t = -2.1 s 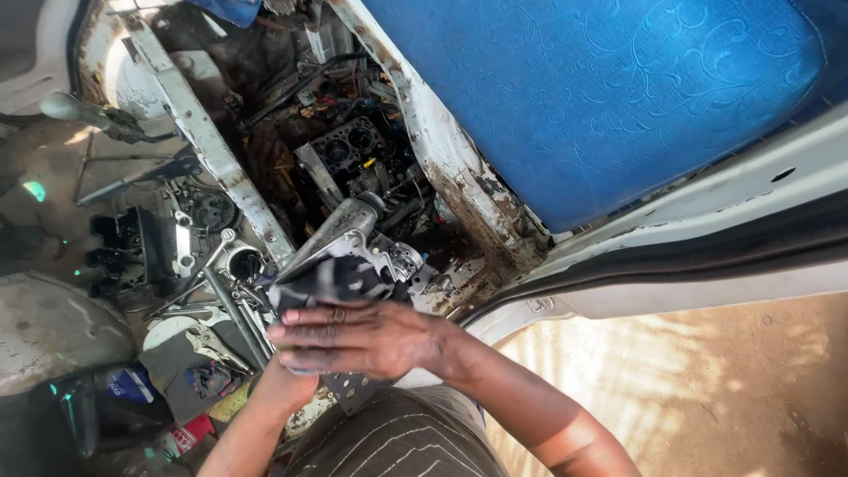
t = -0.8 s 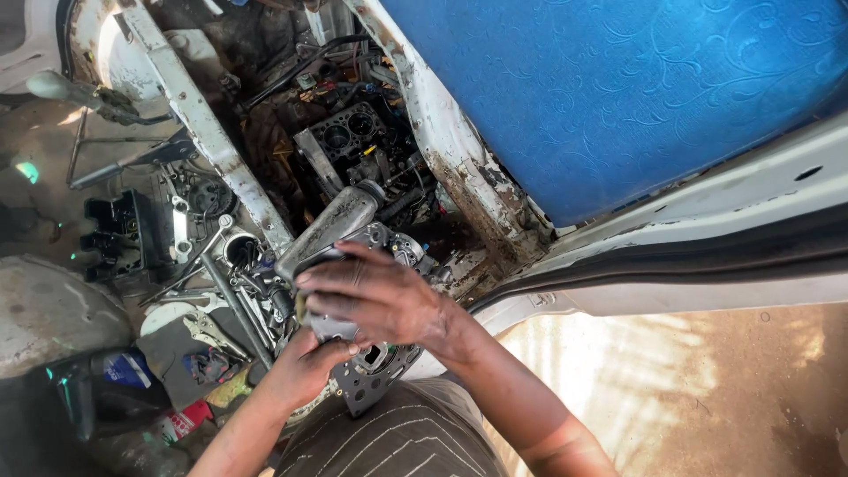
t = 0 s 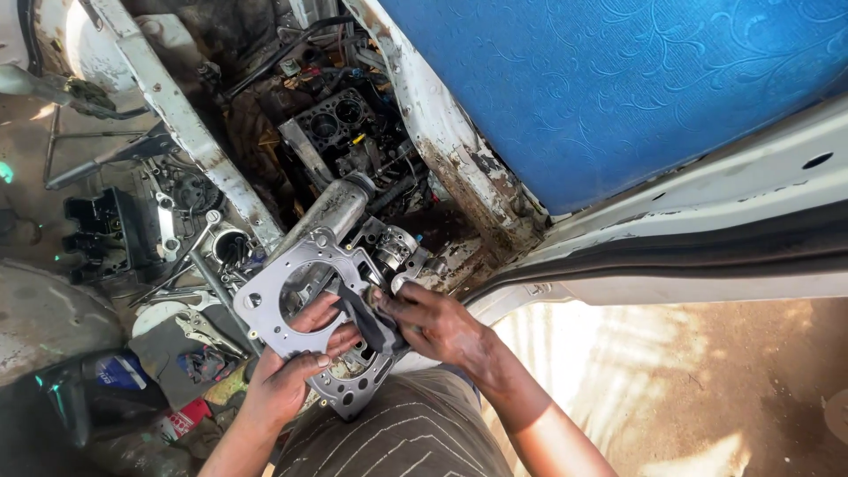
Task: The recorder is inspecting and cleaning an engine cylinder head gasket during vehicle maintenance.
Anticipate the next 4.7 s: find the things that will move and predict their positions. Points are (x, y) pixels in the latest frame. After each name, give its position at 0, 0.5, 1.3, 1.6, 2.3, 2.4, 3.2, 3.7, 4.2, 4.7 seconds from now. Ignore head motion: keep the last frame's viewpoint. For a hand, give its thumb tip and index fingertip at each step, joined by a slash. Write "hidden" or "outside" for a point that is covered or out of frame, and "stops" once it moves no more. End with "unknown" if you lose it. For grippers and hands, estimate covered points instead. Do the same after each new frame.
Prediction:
metal cylinder head gasket: (323, 322) (327, 313) (333, 319) (340, 318) (354, 317) (352, 313) (292, 349) (282, 348) (298, 337) (308, 336)
dark striped cleaning rag: (371, 318) (494, 312) (443, 289) (429, 292) (417, 307) (418, 303) (423, 293) (361, 304) (407, 311) (352, 382)
left hand: (327, 361)/(335, 298) (317, 350)/(319, 285) (319, 355)/(333, 297) (319, 354)/(335, 299) (316, 314)/(330, 297) (305, 305)/(325, 295) (239, 263)/(289, 270) (183, 293)/(297, 221) (207, 267)/(324, 214) (235, 260)/(340, 226)
right hand: (404, 316)/(374, 301) (514, 277)/(496, 265) (444, 263)/(434, 250) (435, 313)/(432, 271) (424, 295)/(406, 302) (419, 294)/(411, 294) (481, 283)/(442, 252) (371, 362)/(346, 353) (421, 298)/(418, 269) (363, 423)/(355, 408)

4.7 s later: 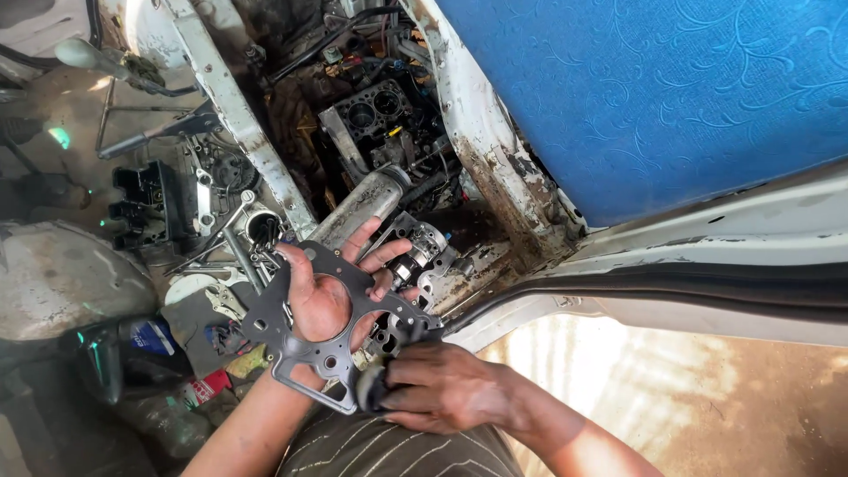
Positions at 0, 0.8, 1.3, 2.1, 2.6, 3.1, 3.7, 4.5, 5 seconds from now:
metal cylinder head gasket: (341, 327) (338, 330) (339, 335) (327, 346) (320, 369) (315, 368) (324, 337) (321, 328) (328, 315)
dark striped cleaning rag: (382, 378) (307, 393) (488, 316) (541, 316) (463, 352) (455, 349) (508, 289) (353, 272) (285, 282)
left hand: (274, 246)/(378, 219) (283, 253)/(388, 231) (262, 254)/(371, 226) (212, 285)/(333, 233) (196, 313)/(310, 269) (193, 319)/(308, 270) (212, 276)/(327, 224) (235, 264)/(344, 203) (286, 258)/(338, 225)
right hand: (390, 419)/(383, 404) (335, 435)/(318, 413) (494, 345)/(487, 333) (568, 320)/(558, 293) (441, 372)/(434, 332) (437, 342)/(439, 344) (564, 305)/(550, 252) (387, 305)/(349, 283) (304, 302)/(270, 298)

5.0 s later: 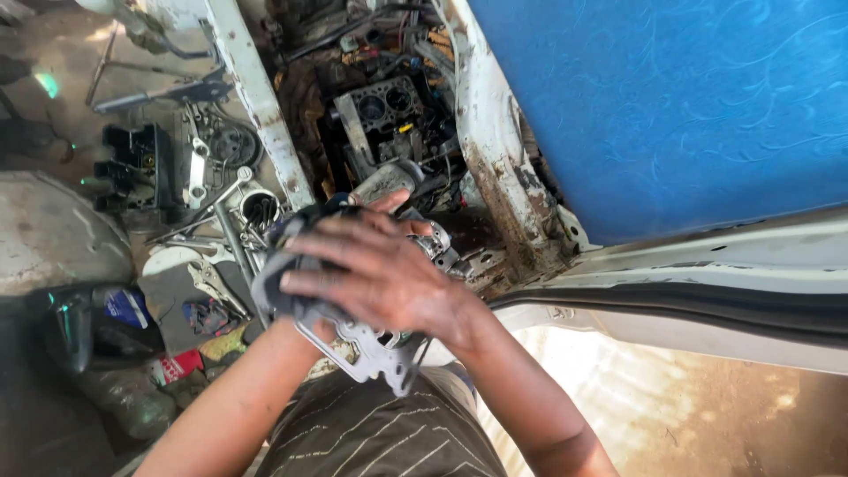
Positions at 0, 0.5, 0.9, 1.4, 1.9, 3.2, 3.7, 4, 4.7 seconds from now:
metal cylinder head gasket: (347, 305) (344, 195) (306, 161) (314, 195) (330, 184) (384, 143) (391, 156) (413, 175) (377, 150)
dark striped cleaning rag: (302, 265) (299, 111) (313, 209) (434, 235) (326, 225) (420, 84) (444, 163) (412, 93) (397, 205)
left hand: (311, 241)/(369, 215) (342, 106)/(389, 105) (332, 86)/(365, 78) (316, 103)/(354, 94) (355, 154)/(378, 101) (331, 127)/(369, 131) (338, 144)/(370, 148) (377, 151)/(407, 120) (301, 114)/(354, 103)
right hand: (317, 288)/(287, 279) (307, 130)/(293, 89) (337, 245)/(318, 222) (425, 235)/(428, 222) (340, 266)/(313, 246) (428, 111)/(417, 79) (455, 158)/(453, 137) (414, 94)/(416, 46) (372, 238)/(355, 206)

